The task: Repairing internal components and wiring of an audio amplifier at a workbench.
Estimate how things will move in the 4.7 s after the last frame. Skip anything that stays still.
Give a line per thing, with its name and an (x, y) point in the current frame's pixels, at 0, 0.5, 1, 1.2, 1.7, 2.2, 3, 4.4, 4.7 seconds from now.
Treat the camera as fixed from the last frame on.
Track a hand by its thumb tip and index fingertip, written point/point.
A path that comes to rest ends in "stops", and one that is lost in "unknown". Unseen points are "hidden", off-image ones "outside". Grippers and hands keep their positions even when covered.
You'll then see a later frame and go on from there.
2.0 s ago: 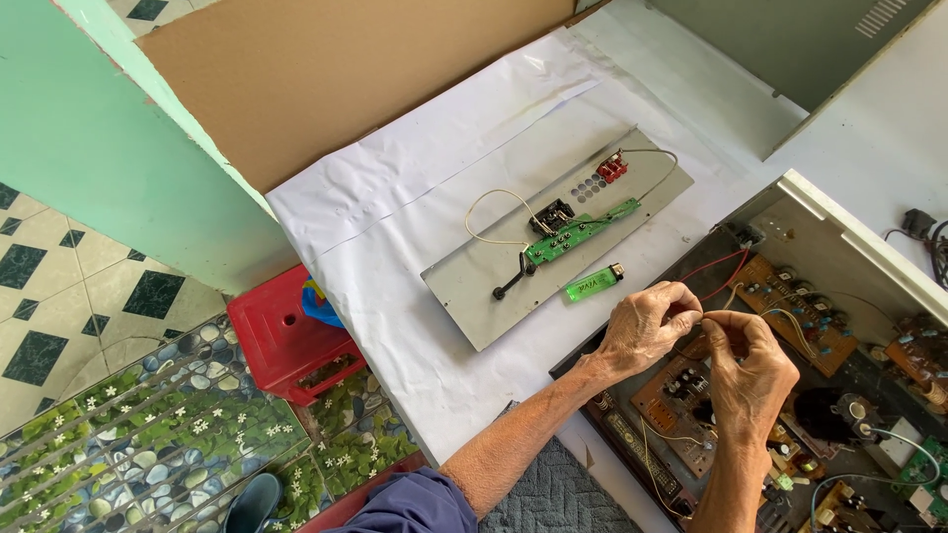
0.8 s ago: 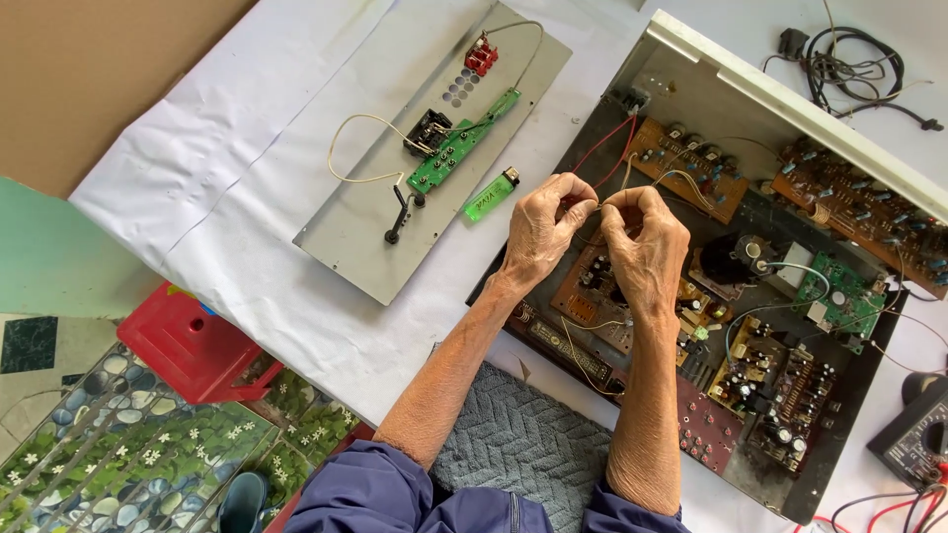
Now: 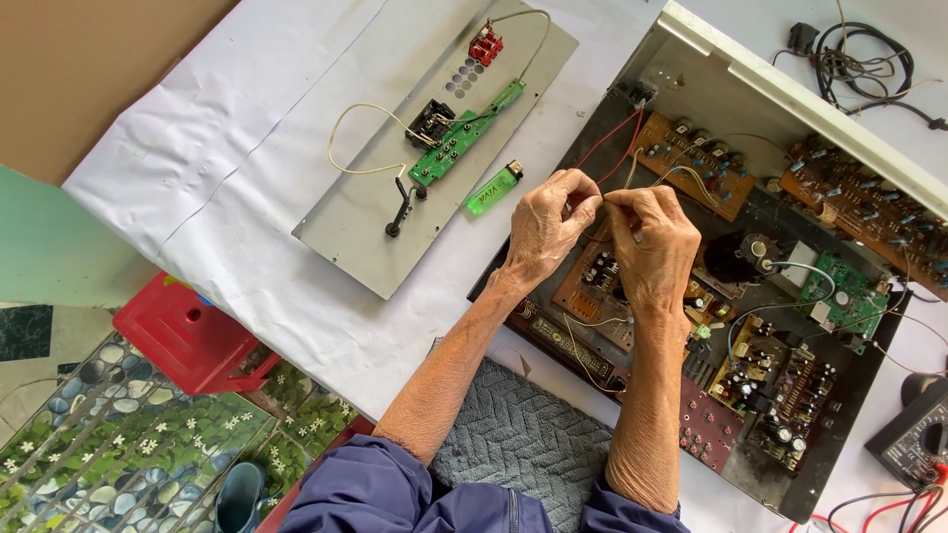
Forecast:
left hand: (600, 198)/(597, 202) (599, 193)/(598, 195) (604, 197)/(603, 201) (601, 197)/(600, 198) (605, 200)/(605, 202) (602, 197)/(602, 202) (606, 203)/(603, 207) (593, 186)/(596, 188) (592, 179)/(595, 180)
right hand: (611, 201)/(608, 198) (615, 206)/(611, 206) (618, 200)/(621, 199) (650, 191)/(644, 191) (627, 198)/(626, 192) (619, 203)/(616, 202) (716, 208)/(709, 204) (716, 223)/(702, 217) (766, 213)/(755, 204)

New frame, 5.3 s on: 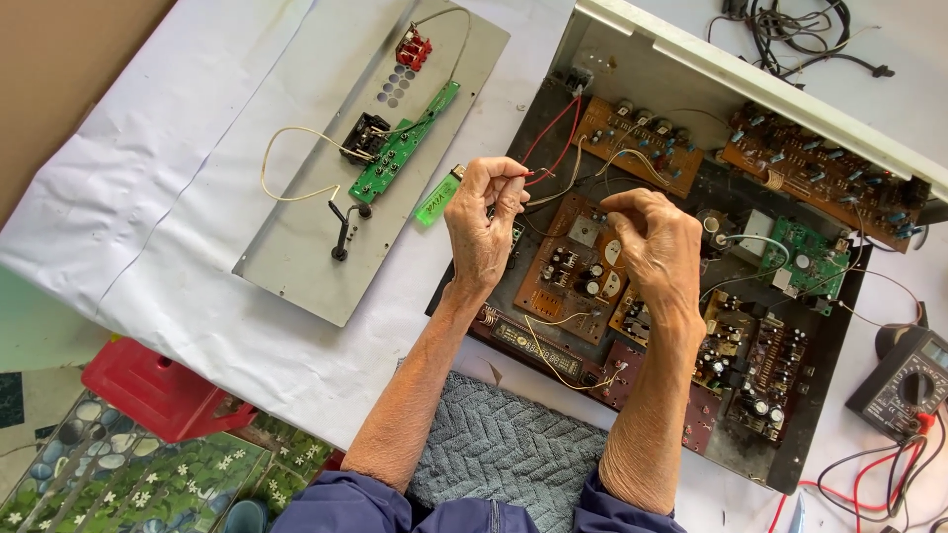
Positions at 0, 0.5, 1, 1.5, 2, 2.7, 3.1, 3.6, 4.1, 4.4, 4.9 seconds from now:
red wire: (523, 160) (515, 170) (513, 179) (508, 180) (506, 178) (520, 162) (514, 170) stops
left hand: (519, 174)/(524, 172) (557, 201)/(559, 201) (562, 215)/(563, 216) (555, 229)/(552, 236) (554, 215)/(550, 223) (539, 186)/(542, 189) (551, 199)/(555, 204) (549, 202)/(547, 203) (557, 217)/(555, 216) (557, 232)/(555, 228) (553, 229)/(555, 227)
right hand: (612, 215)/(602, 206) (600, 221)/(590, 211) (594, 228)/(591, 217) (596, 228)/(592, 218) (578, 240)/(584, 216) (580, 246)/(585, 219) (584, 249)/(588, 220) (600, 229)/(597, 205) (623, 223)/(591, 194) (617, 224)/(590, 196) (605, 229)/(579, 182)

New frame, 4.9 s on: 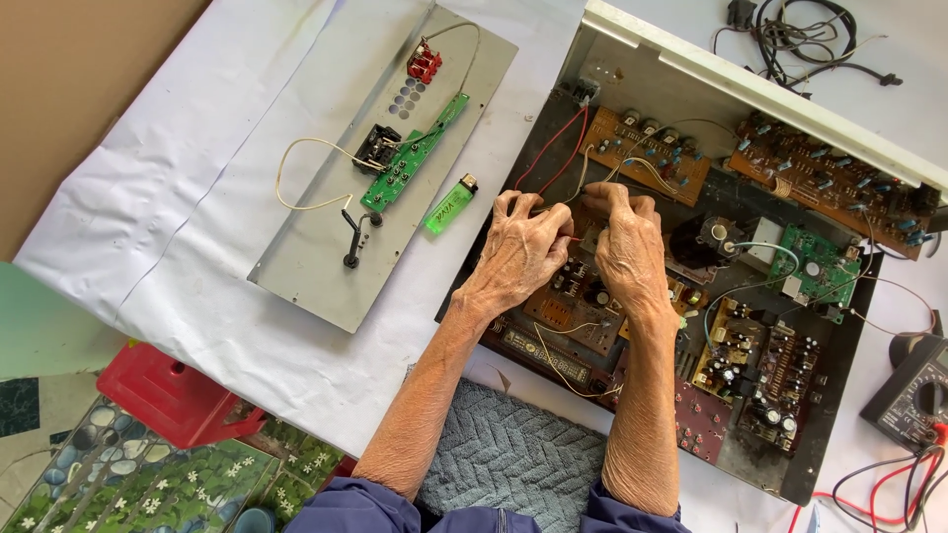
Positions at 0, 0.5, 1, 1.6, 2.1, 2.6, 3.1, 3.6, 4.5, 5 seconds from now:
right hand: (613, 238)/(586, 192) (607, 242)/(585, 181) (612, 221)/(602, 210) (575, 229)/(579, 226) (591, 227)/(596, 230) (600, 217)/(603, 222) (585, 223)/(582, 220) (581, 226)/(581, 223) (579, 221)/(571, 216) (575, 230)/(573, 233)

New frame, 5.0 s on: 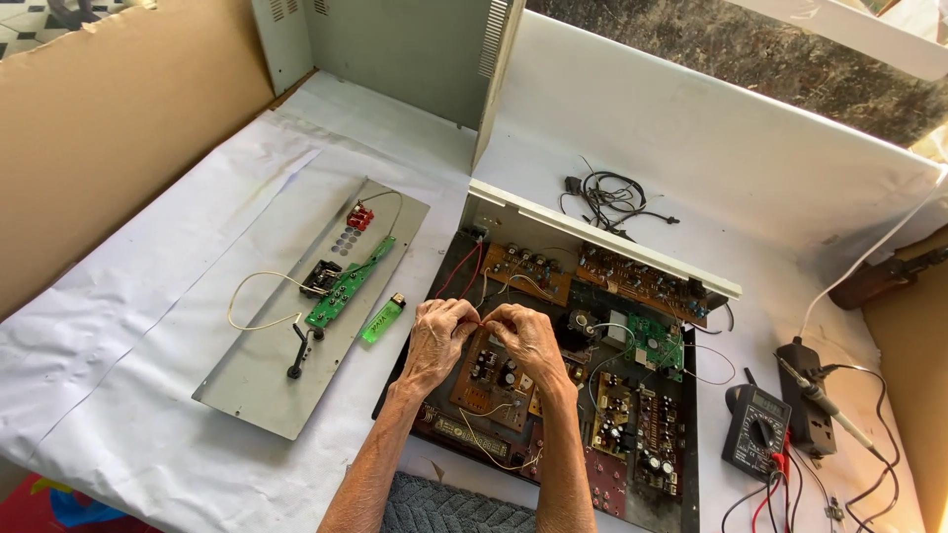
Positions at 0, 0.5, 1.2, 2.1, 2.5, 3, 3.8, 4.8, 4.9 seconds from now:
right hand: (485, 326)/(484, 329) (489, 332)/(487, 330) (485, 324)/(483, 323) (483, 323)/(483, 326) (491, 323)/(484, 322) (488, 324)/(483, 324) (507, 316)/(502, 312) (512, 310)/(510, 306) (509, 312)/(509, 308)

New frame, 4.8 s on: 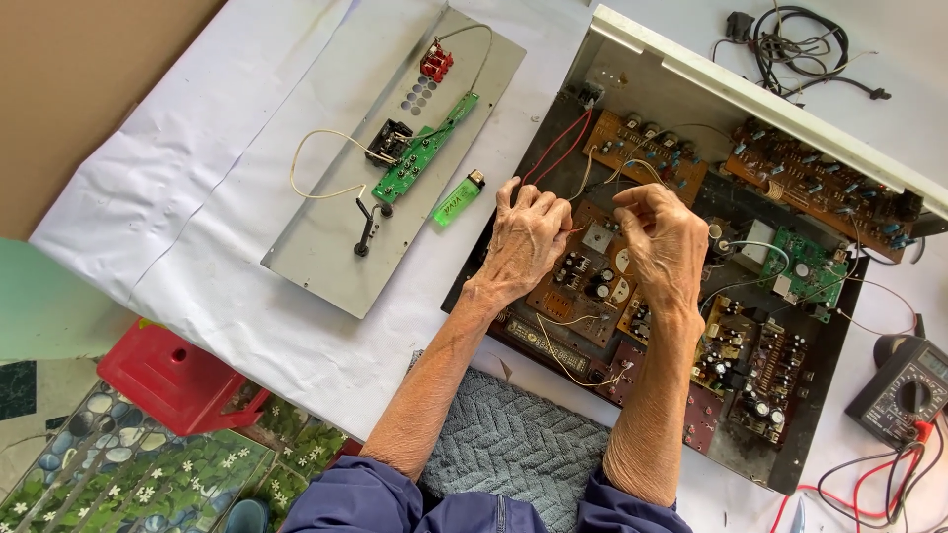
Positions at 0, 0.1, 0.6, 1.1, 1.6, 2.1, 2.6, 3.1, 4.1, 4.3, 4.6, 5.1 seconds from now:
red wire: (524, 179) (524, 180) (523, 180) (519, 181) (521, 180) (537, 172) (526, 177) (525, 179) (570, 199) stops
left hand: (559, 232)/(561, 229) (558, 233)/(562, 229) (554, 238)/(560, 233) (557, 236)/(561, 230) (558, 234)/(559, 234) (552, 200)/(551, 193) (562, 236)/(556, 230) (558, 235)/(558, 233) (568, 245)/(577, 243) (561, 240)/(566, 238) (555, 232)/(563, 235) (551, 234)/(557, 235)
right hand: (617, 210)/(616, 204) (614, 212)/(614, 207) (600, 216)/(601, 211) (601, 220)/(595, 214) (632, 212)/(612, 201) (623, 212)/(606, 206) (635, 195)/(621, 189) (670, 183)/(658, 177) (694, 296)/(699, 286) (894, 507)/(895, 507) outside outside

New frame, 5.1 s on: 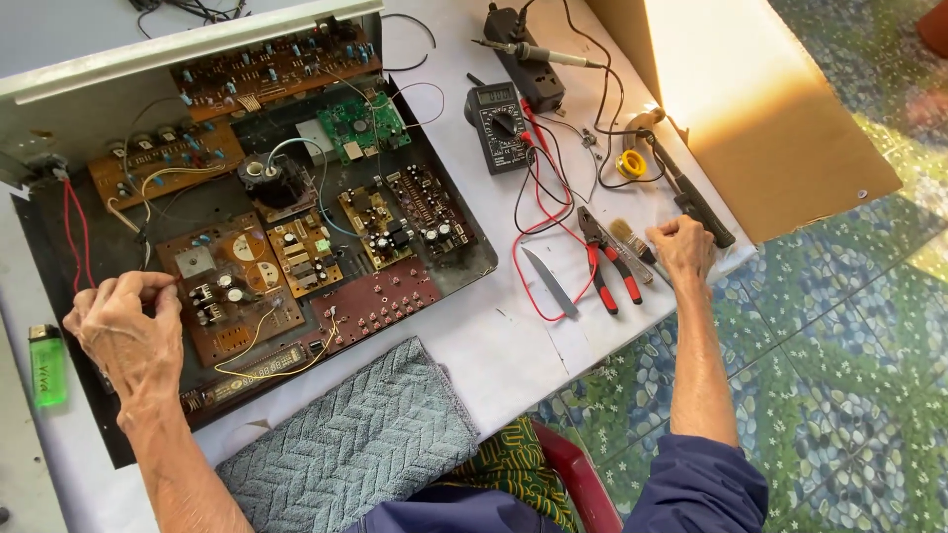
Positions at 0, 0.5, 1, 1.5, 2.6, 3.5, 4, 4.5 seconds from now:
green lighter: (49, 366) (49, 366) (49, 366) (49, 366) (49, 366) (59, 330) outside (42, 234)
white glue stick: (644, 246) (633, 264) (726, 237) (708, 262) (153, 193) (107, 216) (84, 211) (111, 174)
red wire: (77, 277) (75, 281) (81, 281) (82, 277) outside stops
left hand: (164, 294)/(167, 290) (161, 296)/(165, 289) (165, 287)/(161, 287) (162, 284)/(159, 284) (106, 263)/(116, 264) (94, 347)/(53, 337) outside (70, 220)/(71, 197)
right hand: (651, 234)/(658, 238) (632, 289)/(634, 278) (715, 245)/(719, 248) (700, 277)/(705, 274) (162, 199)/(166, 200) (110, 211)/(120, 200) (93, 208)/(98, 191) (130, 175)/(127, 155)

